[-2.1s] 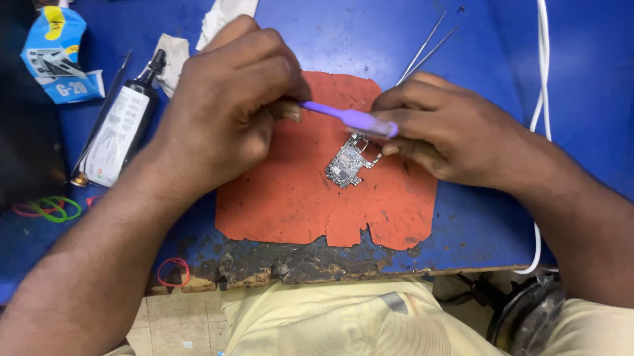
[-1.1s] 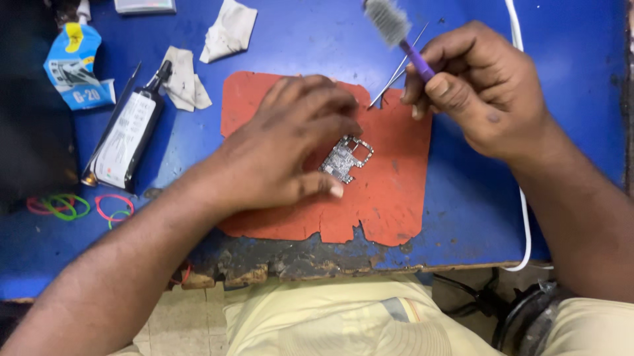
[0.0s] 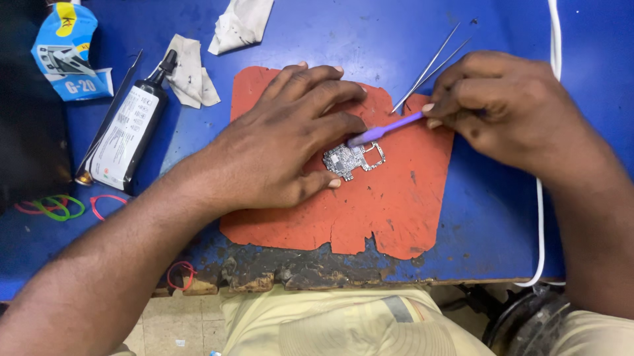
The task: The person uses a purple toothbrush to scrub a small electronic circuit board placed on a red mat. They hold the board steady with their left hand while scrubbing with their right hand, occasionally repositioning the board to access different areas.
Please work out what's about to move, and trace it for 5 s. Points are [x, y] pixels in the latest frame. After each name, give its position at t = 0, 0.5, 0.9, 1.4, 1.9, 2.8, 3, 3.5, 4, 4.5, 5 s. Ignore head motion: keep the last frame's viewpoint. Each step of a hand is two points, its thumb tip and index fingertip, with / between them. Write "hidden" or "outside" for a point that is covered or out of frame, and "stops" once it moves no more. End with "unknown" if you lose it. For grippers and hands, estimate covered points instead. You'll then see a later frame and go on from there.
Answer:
purple toothbrush: [406, 121] [373, 149] [389, 138] [395, 132] [391, 142] [389, 146] [404, 136] [393, 139] [400, 131] [380, 142] [408, 126]
right hand: [438, 116]/[434, 117] [424, 144]/[410, 144] [430, 135]/[419, 137] [445, 127]/[430, 128] [438, 142]/[425, 141] [436, 144]/[420, 142] [442, 135]/[431, 132] [438, 138]/[424, 137] [435, 132]/[426, 131] [429, 137]/[416, 139] [445, 124]/[434, 124]

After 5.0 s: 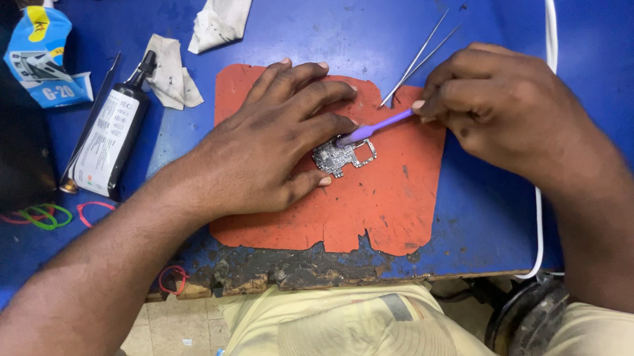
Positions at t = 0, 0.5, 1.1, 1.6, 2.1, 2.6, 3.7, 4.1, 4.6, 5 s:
purple toothbrush: [396, 119] [369, 140] [383, 132] [388, 135] [376, 138] [384, 131] [395, 130] [387, 131] [367, 139] [378, 129]
right hand: [434, 116]/[423, 116] [419, 134]/[406, 137] [432, 126]/[419, 128] [437, 130]/[421, 130] [428, 135]/[410, 133] [428, 130]/[415, 129] [441, 127]/[424, 127] [437, 124]/[416, 124] [420, 138]/[400, 135] [422, 127]/[405, 124]

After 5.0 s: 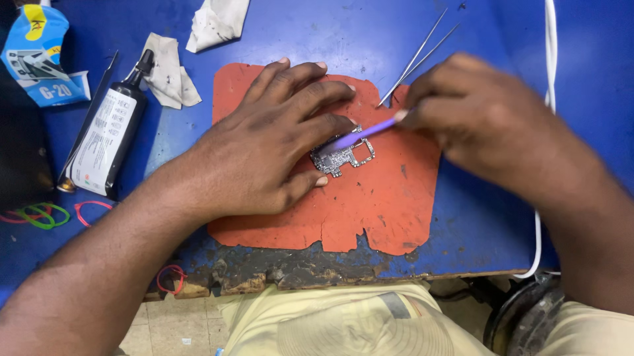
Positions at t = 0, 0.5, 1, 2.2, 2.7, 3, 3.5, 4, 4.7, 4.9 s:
purple toothbrush: [377, 129] [376, 128] [373, 132] [381, 134] [378, 141] [366, 150] [388, 126] [361, 141] [365, 138] [387, 121]
right hand: [421, 126]/[404, 123] [430, 124]/[408, 124] [425, 129]/[405, 128] [438, 133]/[413, 130] [439, 136]/[410, 134] [431, 150]/[400, 145] [426, 125]/[411, 121] [421, 140]/[393, 135] [421, 142]/[394, 136] [428, 118]/[412, 113]

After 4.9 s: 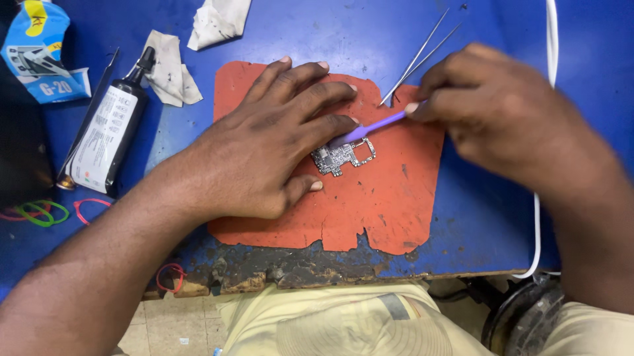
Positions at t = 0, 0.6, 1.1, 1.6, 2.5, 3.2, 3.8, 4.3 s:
purple toothbrush: [388, 121] [393, 119] [373, 131] [388, 121] [365, 143] [368, 146] [367, 148] [386, 125]
left hand: [312, 190]/[349, 123] [312, 189]/[349, 123] [311, 187]/[349, 122] [309, 176]/[348, 123] [317, 180]/[349, 122] [317, 180]/[348, 121] [323, 191]/[349, 122] [318, 190]/[347, 122]
right hand: [429, 118]/[413, 112] [434, 117]/[416, 118] [430, 131]/[405, 128] [433, 124]/[411, 117] [430, 148]/[400, 142] [432, 149]/[399, 143] [438, 151]/[401, 144] [430, 128]/[409, 124]

